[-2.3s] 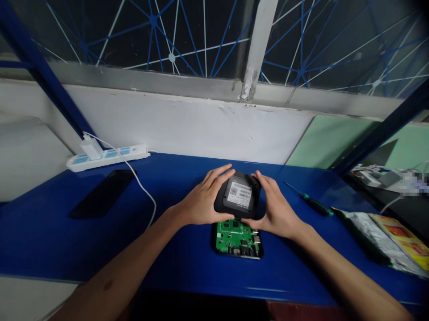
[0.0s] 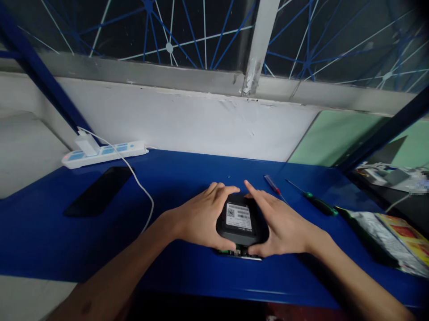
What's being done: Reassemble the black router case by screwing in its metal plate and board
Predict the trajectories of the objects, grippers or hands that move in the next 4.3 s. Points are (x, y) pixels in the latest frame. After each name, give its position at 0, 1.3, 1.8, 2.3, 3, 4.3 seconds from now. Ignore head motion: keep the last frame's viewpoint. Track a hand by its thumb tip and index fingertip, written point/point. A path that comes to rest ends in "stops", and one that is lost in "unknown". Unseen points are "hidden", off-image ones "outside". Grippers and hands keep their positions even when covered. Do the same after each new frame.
left hand: (231, 251)/(242, 193) (229, 260)/(241, 205) (234, 254)/(232, 208) (230, 251)/(232, 208) (233, 251)/(230, 209) (233, 250)/(235, 205)
right hand: (251, 253)/(247, 182) (254, 266)/(245, 188) (253, 256)/(246, 184) (253, 258)/(244, 187) (248, 256)/(240, 187) (269, 179)/(270, 172)

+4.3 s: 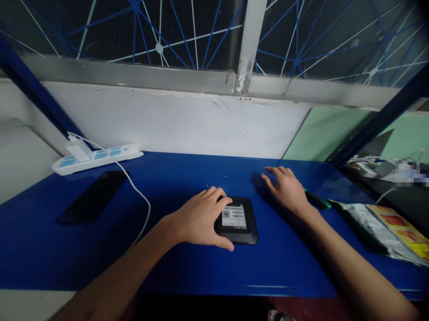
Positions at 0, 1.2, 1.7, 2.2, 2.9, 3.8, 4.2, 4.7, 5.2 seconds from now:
left hand: (231, 248)/(232, 203) (221, 255)/(232, 211) (222, 255)/(233, 211) (221, 251)/(232, 208) stops
right hand: (264, 175)/(265, 169) (262, 174)/(264, 162) (259, 176)/(262, 164) (267, 170)/(273, 158) (268, 172)/(268, 164) (269, 173)/(267, 166) (267, 174)/(266, 167) (266, 176)/(265, 169) (259, 175)/(264, 170)

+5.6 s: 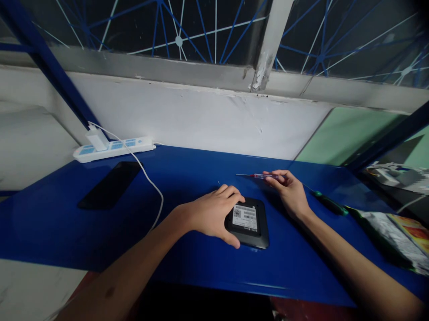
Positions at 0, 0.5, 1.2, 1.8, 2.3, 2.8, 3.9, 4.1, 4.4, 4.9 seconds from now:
black router cover with white label: (247, 221) (247, 222) (242, 212) (242, 212) (241, 212) (242, 213) (249, 221) stops
small screwdriver with red and clear handle: (260, 177) (261, 175) (266, 192) (264, 197) (266, 193) (264, 197) (246, 178) (243, 178) stops
left hand: (237, 249)/(245, 206) (237, 248)/(246, 205) (238, 241)/(240, 199) (237, 240)/(241, 198) (236, 240)/(241, 199) (236, 238)/(241, 199) (240, 250)/(245, 207) stops
right hand: (267, 178)/(273, 175) (270, 174)/(276, 171) (271, 178)/(266, 174) (267, 182)/(261, 178) (272, 179)/(268, 174) (270, 182)/(265, 177) (256, 176)/(260, 175) (254, 178)/(258, 176) stops

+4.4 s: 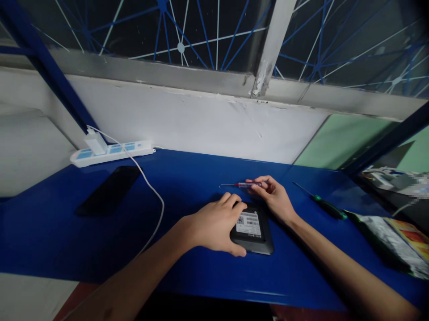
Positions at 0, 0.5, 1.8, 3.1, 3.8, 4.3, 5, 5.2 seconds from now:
black router cover with white label: (251, 227) (250, 227) (249, 214) stops
small screwdriver with red and clear handle: (243, 185) (243, 183) (255, 196) (279, 182) stops
left hand: (244, 260)/(247, 211) (245, 258)/(248, 212) (240, 237)/(240, 193) (241, 241)/(244, 194) (244, 243)/(244, 196) stops
right hand: (253, 185)/(256, 182) (254, 184)/(258, 182) (268, 185)/(265, 182) (288, 171)/(290, 163) (289, 174)/(288, 164) (288, 175)/(288, 163) (282, 179)/(287, 161) (283, 179)/(287, 160)

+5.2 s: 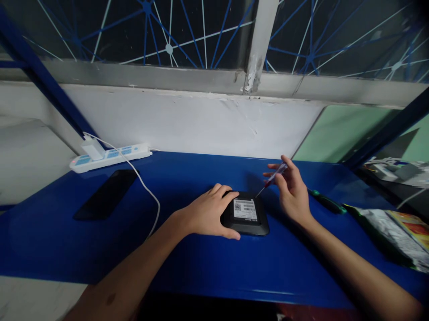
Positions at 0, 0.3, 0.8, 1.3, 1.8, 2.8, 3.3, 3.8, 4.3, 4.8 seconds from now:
black router cover with white label: (246, 212) (246, 212) (246, 212) (246, 212) (245, 211) (242, 203) stops
small screwdriver with red and clear handle: (270, 180) (271, 181) (272, 181) (271, 180) (270, 180) (268, 188) stops
left hand: (238, 243)/(241, 195) (239, 243)/(241, 195) (239, 243)/(242, 195) (239, 243)/(241, 195) (238, 241)/(241, 194) (237, 228)/(234, 185) stops
right hand: (277, 175)/(281, 156) (272, 177)/(281, 158) (276, 173)/(280, 160) (280, 173)/(282, 156) (283, 172)/(281, 158) (274, 175)/(278, 162) (282, 176)/(274, 164) (282, 176)/(274, 166) (279, 176)/(275, 167) (280, 175)/(276, 163)

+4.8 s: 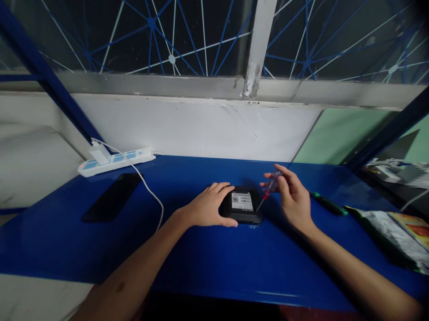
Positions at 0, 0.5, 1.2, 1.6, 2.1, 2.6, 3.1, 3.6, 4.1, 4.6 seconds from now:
black router cover with white label: (242, 204) (242, 204) (242, 204) (242, 204) (242, 205) (245, 205) (253, 212) stops
small screwdriver with red and clear handle: (267, 192) (266, 193) (267, 192) (268, 193) (268, 193) (265, 190) (259, 192) stops
left hand: (238, 229)/(236, 186) (237, 229)/(235, 187) (238, 229)/(234, 186) (238, 229)/(235, 187) (237, 230)/(234, 186) (242, 230)/(238, 188) (251, 240)/(249, 194) stops
right hand: (279, 178)/(275, 165) (277, 178)/(274, 166) (283, 178)/(275, 167) (281, 179)/(274, 168) (276, 181)/(276, 169) (275, 181)/(280, 164) (269, 188)/(271, 172) (271, 187)/(266, 172) (272, 187)/(267, 171) (272, 187)/(266, 175)

